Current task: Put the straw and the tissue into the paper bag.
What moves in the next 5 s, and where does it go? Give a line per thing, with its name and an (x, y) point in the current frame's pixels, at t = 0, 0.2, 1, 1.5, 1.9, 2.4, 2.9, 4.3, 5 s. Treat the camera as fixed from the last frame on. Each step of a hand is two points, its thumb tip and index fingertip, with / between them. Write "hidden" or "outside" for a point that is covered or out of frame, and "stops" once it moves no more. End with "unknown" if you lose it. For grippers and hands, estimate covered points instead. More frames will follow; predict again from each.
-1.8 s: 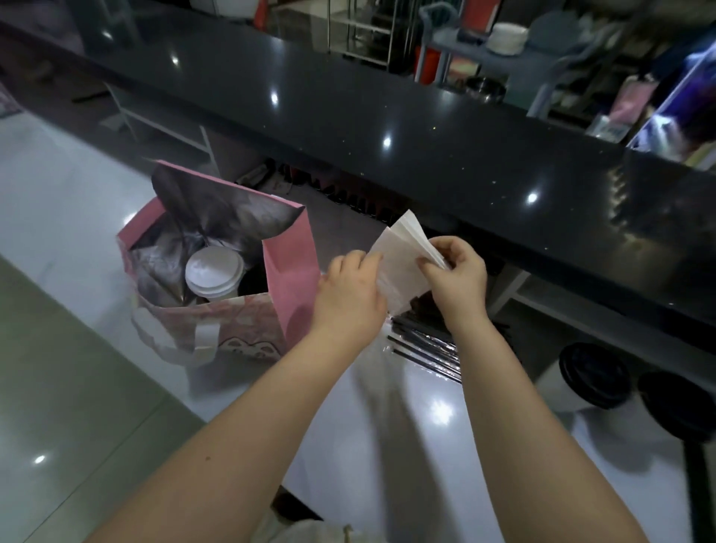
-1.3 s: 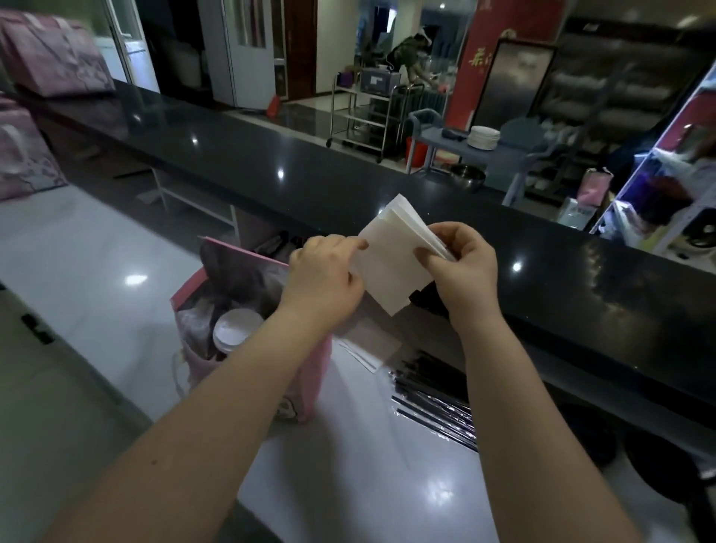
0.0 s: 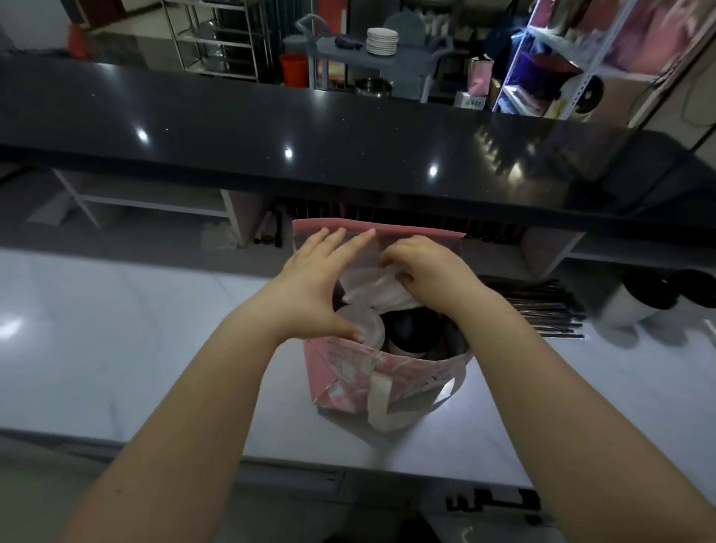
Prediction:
pink cat-print bag: (383, 341) (393, 343) (394, 336) (385, 330) (391, 337) (408, 336) (418, 348) (407, 326) (409, 327)
left hand: (361, 335)/(371, 227) (359, 310)/(363, 233) (334, 379)/(296, 325) (350, 392)/(311, 338) (336, 389)/(301, 342) (328, 402)/(326, 395) (348, 378)/(326, 331) (350, 295)/(352, 270) (338, 289)/(356, 274)
right hand: (400, 273)/(378, 262) (411, 270)/(383, 259) (347, 313)/(347, 313) (314, 322)/(313, 330) (301, 314)/(300, 319) (321, 304)/(320, 311) (440, 281)/(437, 278) (470, 280)/(472, 268) (469, 283)/(473, 273)

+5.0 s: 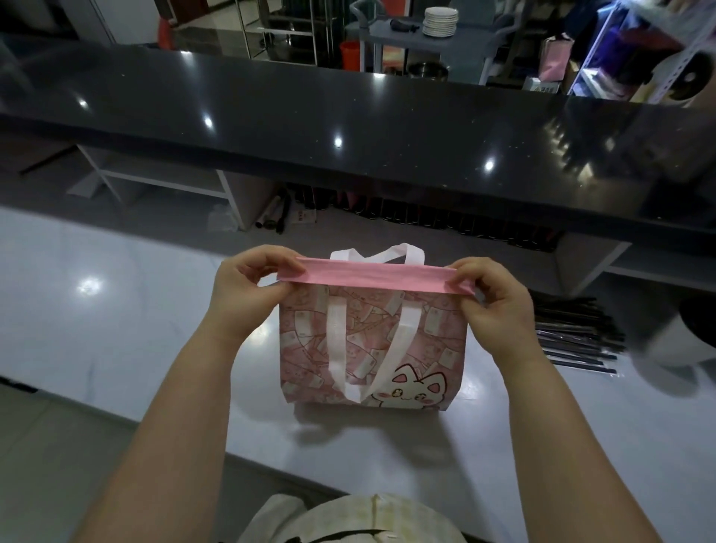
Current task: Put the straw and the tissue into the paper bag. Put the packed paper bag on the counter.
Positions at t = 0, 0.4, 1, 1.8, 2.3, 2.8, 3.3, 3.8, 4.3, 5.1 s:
pink cat-print bag: (373, 334) (371, 338) (375, 351) (355, 351) (348, 350) (257, 323) outside hidden outside outside
left hand: (294, 282)/(305, 267) (352, 279)/(346, 254) (328, 277)/(343, 278) (254, 278)/(276, 272) (298, 406)/(267, 358) (204, 411)/(176, 386) outside unknown
right hand: (451, 290)/(449, 279) (408, 285)/(409, 260) (436, 289)/(415, 287) (498, 293)/(465, 281) (406, 397)/(419, 347) (338, 357)/(345, 319) (26, 430)/(17, 384) outside outside outside

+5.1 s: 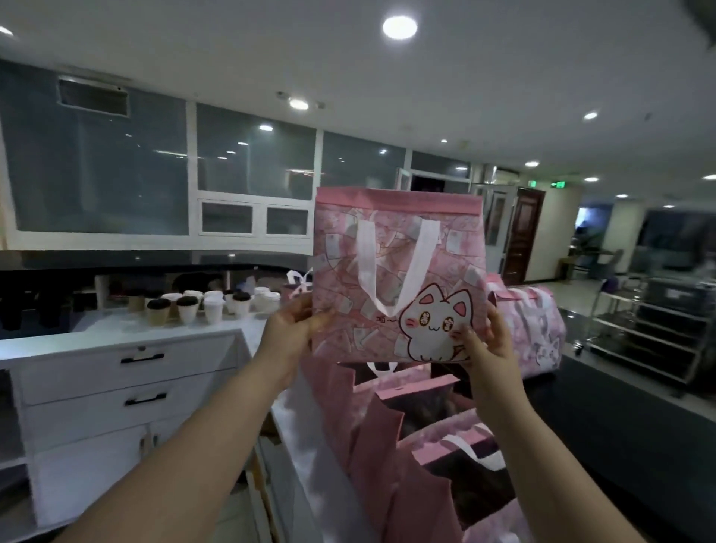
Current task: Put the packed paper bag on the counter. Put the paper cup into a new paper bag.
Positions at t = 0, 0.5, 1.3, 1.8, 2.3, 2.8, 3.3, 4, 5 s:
pink cat-print bag: (398, 277) (512, 284) (597, 373) (589, 372) (581, 370) (562, 357) stops
pink cat-print bag: (464, 490) (464, 490) (464, 490) (464, 490) (464, 490) (464, 490) (464, 490) (461, 521) outside
left hand: (336, 314)/(331, 300) (442, 292)/(438, 287) (548, 374)/(547, 364) (564, 373)/(551, 349) (548, 381)/(538, 367) (508, 373)/(508, 367) (507, 390)/(513, 374) (472, 442)/(476, 429) outside/(408, 529)
right hand: (460, 322)/(474, 301) (541, 318)/(569, 293) (549, 388)/(620, 392) (579, 380)/(606, 366) (575, 404)/(589, 385) (562, 410)/(558, 392) (530, 416)/(529, 397) (515, 461)/(506, 449) outside

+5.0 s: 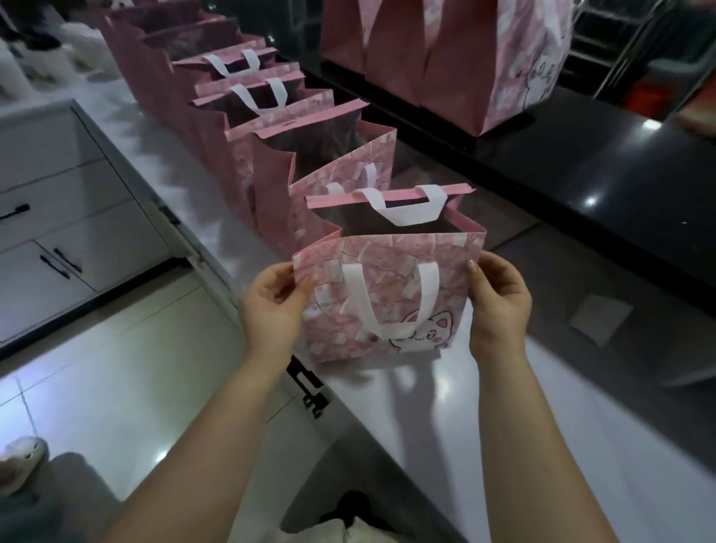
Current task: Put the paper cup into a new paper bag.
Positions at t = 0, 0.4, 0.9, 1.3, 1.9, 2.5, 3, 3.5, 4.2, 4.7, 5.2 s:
pink cat-print bag: (386, 286) (408, 336) outside outside hidden hidden hidden hidden hidden hidden hidden
left hand: (315, 278)/(303, 263) (316, 288)/(314, 270) (480, 428)/(489, 421) outside unknown
right hand: (465, 265)/(470, 258) (523, 338)/(525, 339) outside unknown

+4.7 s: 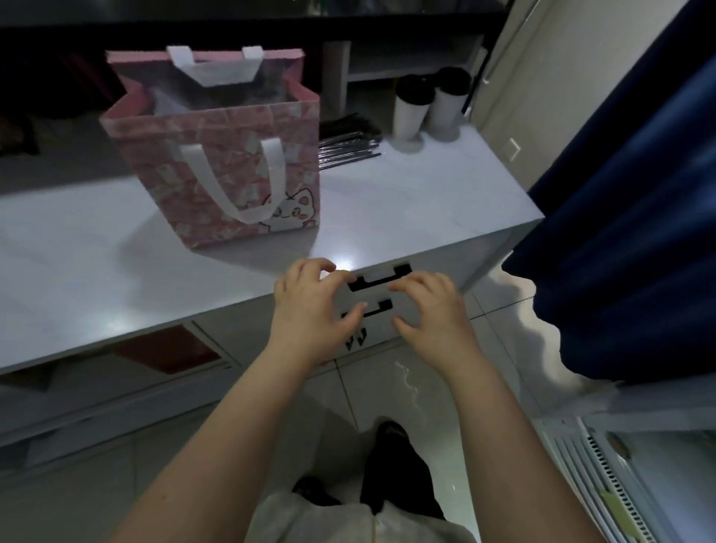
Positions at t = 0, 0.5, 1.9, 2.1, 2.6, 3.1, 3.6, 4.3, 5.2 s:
pink cat-print bag: (224, 157) (224, 157) (224, 157) (224, 157) (224, 157) (224, 157) (237, 170) (249, 179) (241, 167)
white paper cup with black lid: (412, 106) (412, 106) (404, 106) (409, 112) (423, 179) (398, 77) (207, 9) (210, 98) (211, 149)
left hand: (362, 304)/(351, 278) (484, 232)/(475, 201) (382, 121)/(374, 97) (384, 122)/(374, 97) (388, 173)/(374, 151) (303, 118)/(276, 78) (154, 70)/(155, 66) (195, 136)/(161, 28) (192, 163)/(162, 52)
right hand: (393, 317)/(389, 287) (514, 240)/(513, 211) (400, 115)/(402, 80) (408, 126)/(404, 83) (424, 201)/(414, 154) (398, 95)/(397, 16) (195, 22)/outside (201, 114)/(165, 48) (208, 163)/(183, 98)

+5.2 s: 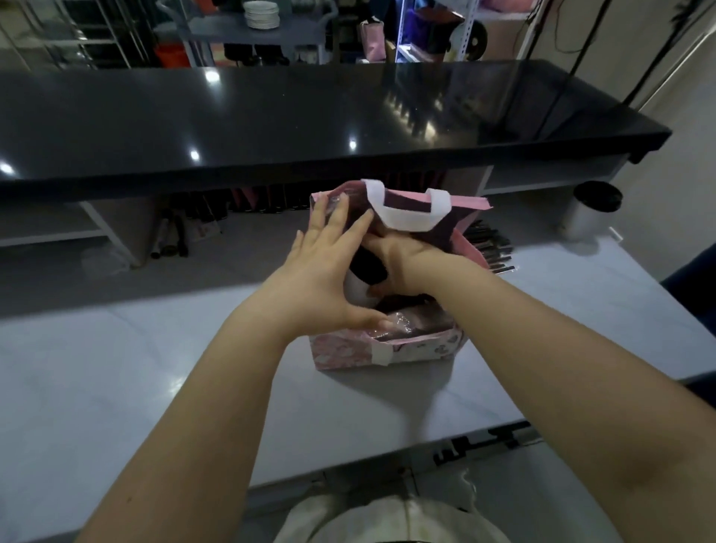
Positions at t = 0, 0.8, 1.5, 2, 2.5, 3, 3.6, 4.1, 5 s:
white paper cup with black lid: (590, 210) (590, 210) (590, 210) (590, 210) (590, 210) (590, 210) (590, 210) (578, 210) (531, 463)
left hand: (390, 323)/(369, 205) (389, 338)/(354, 214) (452, 261)/(442, 218) outside (698, 387)/(676, 357) (648, 265)/(632, 254) (585, 228)/(569, 212) (581, 244)/(561, 229) (515, 518)/(477, 486)
right hand: (367, 292)/(349, 226) (354, 324)/(337, 281) (485, 245)/(466, 223) outside outside (670, 284)/(657, 261) (622, 217)/(615, 188) (586, 223)/(578, 190) (570, 513)/(510, 459)

